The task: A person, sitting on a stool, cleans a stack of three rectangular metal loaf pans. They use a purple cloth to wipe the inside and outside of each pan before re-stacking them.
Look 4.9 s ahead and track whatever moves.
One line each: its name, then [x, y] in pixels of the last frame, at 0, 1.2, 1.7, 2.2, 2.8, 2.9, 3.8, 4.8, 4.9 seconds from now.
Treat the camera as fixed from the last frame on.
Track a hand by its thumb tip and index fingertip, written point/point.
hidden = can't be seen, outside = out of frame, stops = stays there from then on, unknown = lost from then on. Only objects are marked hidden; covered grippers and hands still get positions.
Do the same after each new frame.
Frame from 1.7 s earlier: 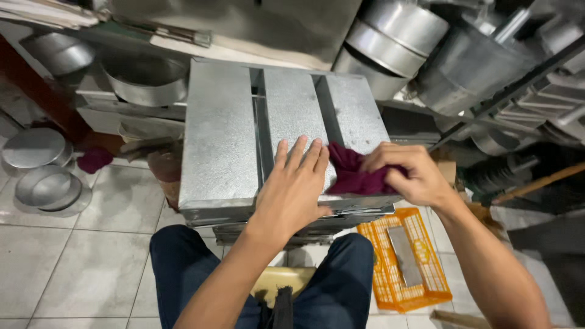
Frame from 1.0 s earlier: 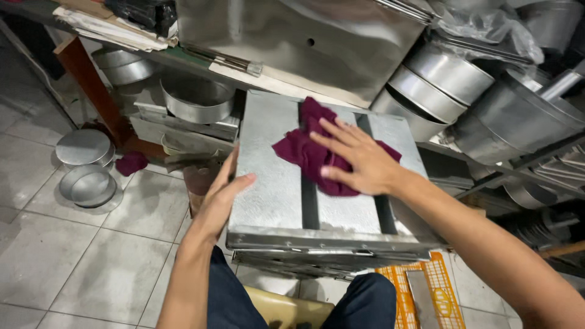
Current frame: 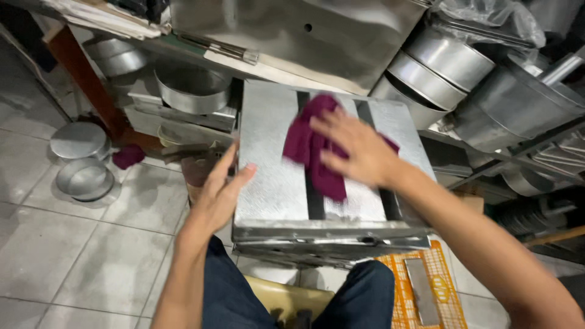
purple cloth: [322, 146] [318, 136] [351, 166] [320, 131] [343, 161] [383, 99] [415, 181] [416, 184] [421, 204]
three-section metal loaf pan: [331, 160] [327, 166] [337, 169] [333, 166] [338, 167] [341, 168] [343, 169] [344, 173] [346, 175]
right hand: [321, 158]/[310, 125] [309, 129]/[320, 126] [324, 222]/[336, 218] [312, 125]/[308, 123] [366, 149]/[369, 151] [399, 97]/[400, 113] [403, 221]/[411, 226] [403, 222]/[413, 224] [406, 245]/[418, 245]

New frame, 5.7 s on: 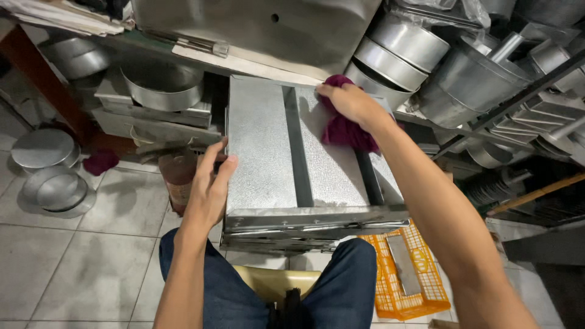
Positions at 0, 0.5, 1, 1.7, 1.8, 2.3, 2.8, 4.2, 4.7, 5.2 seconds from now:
purple cloth: [344, 121] [350, 125] [365, 177] [351, 142] [353, 151] [372, 171] [232, 127] [241, 145] [228, 134] [242, 192]
three-section metal loaf pan: [315, 151] [317, 153] [320, 152] [321, 159] [315, 151] [313, 151] [314, 149] [329, 152] stops
left hand: [235, 157]/[229, 140] [236, 160]/[224, 142] [237, 160]/[222, 144] [238, 167]/[222, 147] [235, 165]/[213, 142] [234, 161]/[224, 135] [220, 175]/[218, 151] [233, 170]/[228, 161] [228, 168]/[226, 159] [211, 179]/[236, 165]
right hand: [314, 85]/[334, 91] [310, 83]/[349, 80] [324, 156]/[361, 149] [312, 91]/[337, 105] [311, 120]/[344, 129] [377, 131]/[383, 156] [247, 128]/[223, 120] [255, 176]/[226, 154] [240, 141]/[222, 118] [251, 223]/[219, 207]

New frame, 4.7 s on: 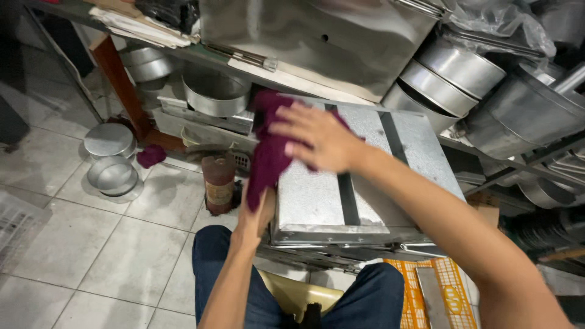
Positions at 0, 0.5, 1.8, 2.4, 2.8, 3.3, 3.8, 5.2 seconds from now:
purple cloth: [276, 144] [284, 199] [357, 160] [390, 209] [296, 211] [383, 210] [317, 213] [571, 209]
three-section metal loaf pan: [366, 172] [364, 172] [365, 169] [365, 172] [364, 170] [364, 173] [364, 168] [433, 176]
left hand: [268, 176]/[266, 167] [253, 183]/[276, 174] [274, 156]/[275, 150] [294, 159]/[279, 147] [290, 167]/[285, 156] [293, 160]/[277, 148] [294, 161]/[282, 149] [301, 139]/[308, 133]
right hand: [286, 151]/[272, 129] [290, 228]/[262, 210] [369, 157]/[368, 143] [379, 222]/[384, 215] [274, 230]/[288, 225] [377, 217]/[388, 217] [310, 234]/[325, 233] outside

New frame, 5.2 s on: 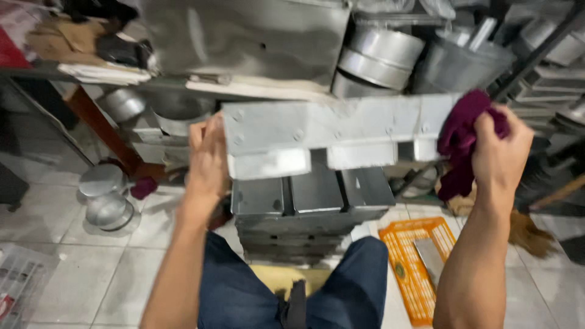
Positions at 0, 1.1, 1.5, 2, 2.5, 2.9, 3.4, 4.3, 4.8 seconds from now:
purple cloth: [464, 139] [392, 124] [308, 128] [344, 124] [437, 120] [288, 145] [455, 131] [449, 130] [315, 136]
three-section metal loaf pan: [338, 135] [355, 138] [359, 135] [363, 138] [356, 149] [366, 145] [368, 146] stops
left hand: [214, 126]/[231, 123] [289, 175]/[247, 107] [281, 167]/[240, 105] [289, 172]/[247, 114] [293, 185]/[253, 122] [270, 178]/[249, 127] [297, 185]/[258, 123] [301, 189]/[265, 127] [291, 186]/[265, 132]
right hand: [484, 115]/[477, 121] [389, 139]/[382, 105] [318, 153]/[311, 132] [317, 150]/[320, 143] [434, 118]/[446, 121] [265, 185]/[269, 173] [464, 125]/[468, 107] [450, 137]/[450, 106] [323, 176]/[307, 147]

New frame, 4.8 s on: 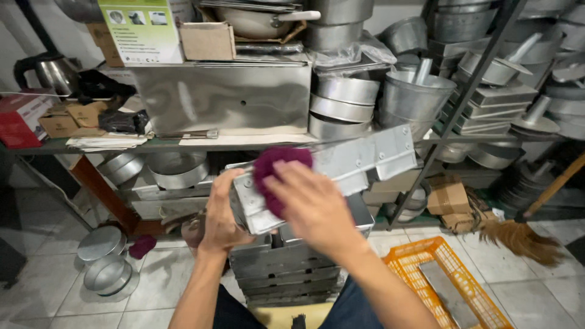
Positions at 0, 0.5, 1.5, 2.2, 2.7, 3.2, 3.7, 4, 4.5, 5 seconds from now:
purple cloth: [277, 174] [390, 154] [381, 182] [306, 193] [320, 185] [342, 193] [340, 196] [400, 168] [398, 176] [399, 182]
left hand: [265, 218]/[238, 176] [276, 224]/[242, 174] [285, 218]/[245, 169] [278, 215]/[244, 170] [281, 219]/[242, 170] [272, 228]/[243, 173] [278, 227]/[246, 176] [278, 231]/[244, 175] [267, 237]/[233, 176] [271, 243]/[237, 179]
right hand: [289, 205]/[271, 183] [398, 155]/[389, 131] [392, 176]/[386, 163] [294, 209]/[295, 202] [319, 203]/[314, 192] [341, 197]/[336, 191] [335, 200]/[334, 191] [403, 174]/[404, 163] [393, 178]/[394, 170] [404, 176]/[403, 168]

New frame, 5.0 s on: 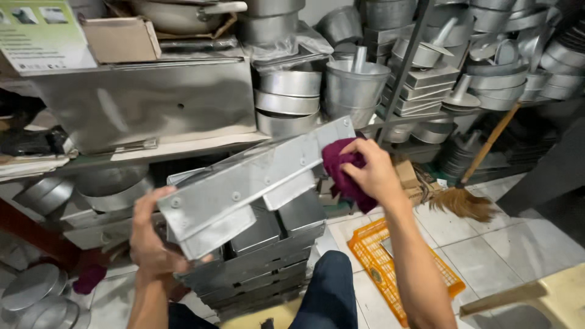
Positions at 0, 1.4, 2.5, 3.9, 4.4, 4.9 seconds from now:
purple cloth: [344, 169] hidden hidden [201, 210] [300, 177] [201, 210]
three-section metal loaf pan: [263, 185] [203, 166] [258, 186] [251, 185] [240, 186] [263, 181]
left hand: [210, 256]/[161, 191] [286, 187]/[298, 142] [188, 234]/[143, 175] [187, 248]/[163, 181] [183, 228]/[156, 177] [196, 228]/[171, 183]
right hand: [348, 163]/[346, 155] [310, 148]/[313, 117] [315, 147]/[307, 136] [184, 217]/[179, 175] [305, 151]/[289, 134] [197, 208]/[179, 184]

